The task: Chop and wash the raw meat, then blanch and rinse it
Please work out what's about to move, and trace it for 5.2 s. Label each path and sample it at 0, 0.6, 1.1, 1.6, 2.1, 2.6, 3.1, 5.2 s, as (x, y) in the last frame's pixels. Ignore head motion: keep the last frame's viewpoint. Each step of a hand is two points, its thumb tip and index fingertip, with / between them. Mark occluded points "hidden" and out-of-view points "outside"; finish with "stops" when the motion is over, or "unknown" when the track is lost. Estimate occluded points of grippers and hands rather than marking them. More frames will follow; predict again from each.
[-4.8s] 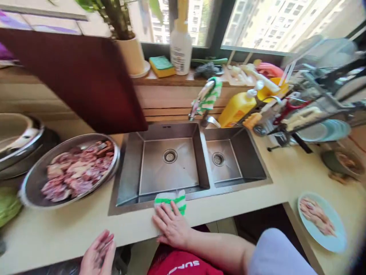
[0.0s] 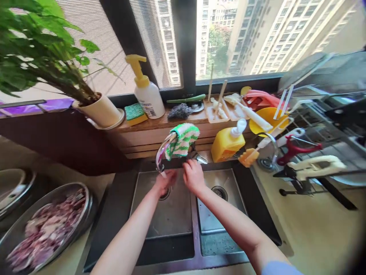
pale blue plate of raw meat slices: hidden outside outside outside (246, 263) (189, 239) (178, 244) hidden
right hand: (182, 174)/(179, 167) (177, 207)/(176, 203) outside outside outside outside outside unknown

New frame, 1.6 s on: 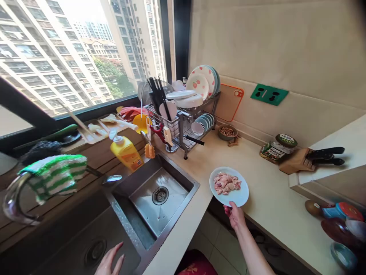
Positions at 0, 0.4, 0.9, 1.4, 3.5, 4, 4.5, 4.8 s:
pale blue plate of raw meat slices: (229, 186) (160, 212) (116, 247) (99, 263) hidden hidden hidden hidden
left hand: (124, 252)/(125, 244) (146, 244)/(142, 219) (128, 259)/(114, 226) (88, 265)/(78, 244) unknown
right hand: (227, 200)/(227, 202) (164, 235)/(165, 238) outside/(124, 270) outside unknown

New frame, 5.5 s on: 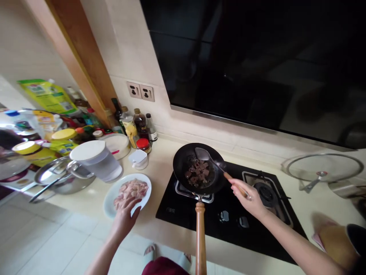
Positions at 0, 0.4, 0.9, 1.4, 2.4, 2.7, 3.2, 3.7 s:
metal spatula with wooden handle: (220, 170) (220, 170) (221, 165) (225, 175) (216, 190) (209, 201) (208, 180) (222, 191)
dark meat chunks: (198, 174) (198, 174) (198, 174) (196, 171) (191, 172) (197, 165) (195, 171) (192, 169)
left hand: (140, 206)/(141, 201) (138, 208)/(139, 204) (133, 202)/(136, 198) (132, 202)/(135, 199) (136, 204)/(138, 201) (136, 204)/(139, 200) (132, 207)/(134, 204) (132, 205)/(134, 201)
right hand: (233, 187)/(228, 181) (233, 183)/(230, 178) (231, 174)/(230, 170) (246, 170)/(243, 171) (235, 218)/(231, 208) (228, 231)/(223, 219) (217, 204)/(213, 196) (237, 225)/(234, 212)

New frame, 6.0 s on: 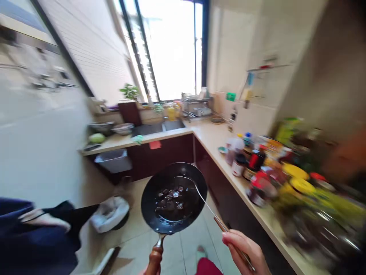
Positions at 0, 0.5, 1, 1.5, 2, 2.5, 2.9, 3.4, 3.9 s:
metal spatula with wooden handle: (213, 213) (163, 146) (169, 122) (174, 128) (175, 130) (175, 130) (176, 131) (174, 129) (174, 129)
black wok with wooden handle: (200, 209) (153, 147) (137, 126) (146, 124) (145, 126) stops
dark meat chunks: (199, 206) (157, 155) (140, 134) (147, 132) (147, 134) stops
right hand: (227, 244)/(220, 233) (165, 145)/(164, 144) (166, 123)/(167, 122) (172, 126)/(172, 128) (172, 130)/(173, 130) (173, 129)/(173, 129) (174, 130)/(175, 130) (170, 127)/(172, 127) (152, 120)/(152, 120)

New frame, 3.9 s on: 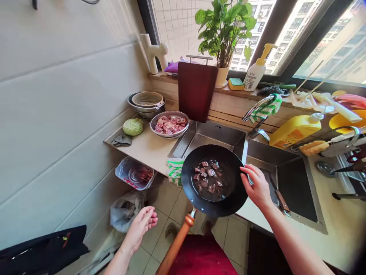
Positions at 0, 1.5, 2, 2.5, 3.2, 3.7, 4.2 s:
black wok with wooden handle: (214, 180) (203, 168) stops
beige plastic colander: (148, 99) (145, 99) (149, 92) (153, 82) (186, 139) (188, 138) (196, 138)
left hand: (154, 209)/(155, 209) (132, 97)/(130, 98) unknown

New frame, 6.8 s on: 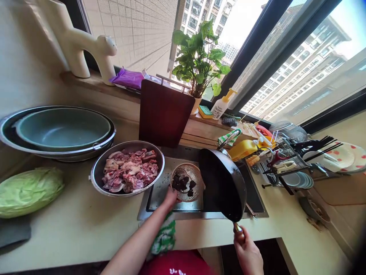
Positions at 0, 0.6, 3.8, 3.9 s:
black wok with wooden handle: (222, 185) (197, 178) stops
beige plastic colander: (186, 183) (179, 176) (197, 162) (199, 159)
dark meat chunks: (184, 183) (187, 177) (210, 157) (213, 155)
left hand: (178, 189)/(177, 185) (172, 191)/(172, 189) (189, 166)/(186, 165) (189, 163)/(187, 161)
right hand: (238, 234)/(237, 230) (204, 207)/(203, 204) unknown

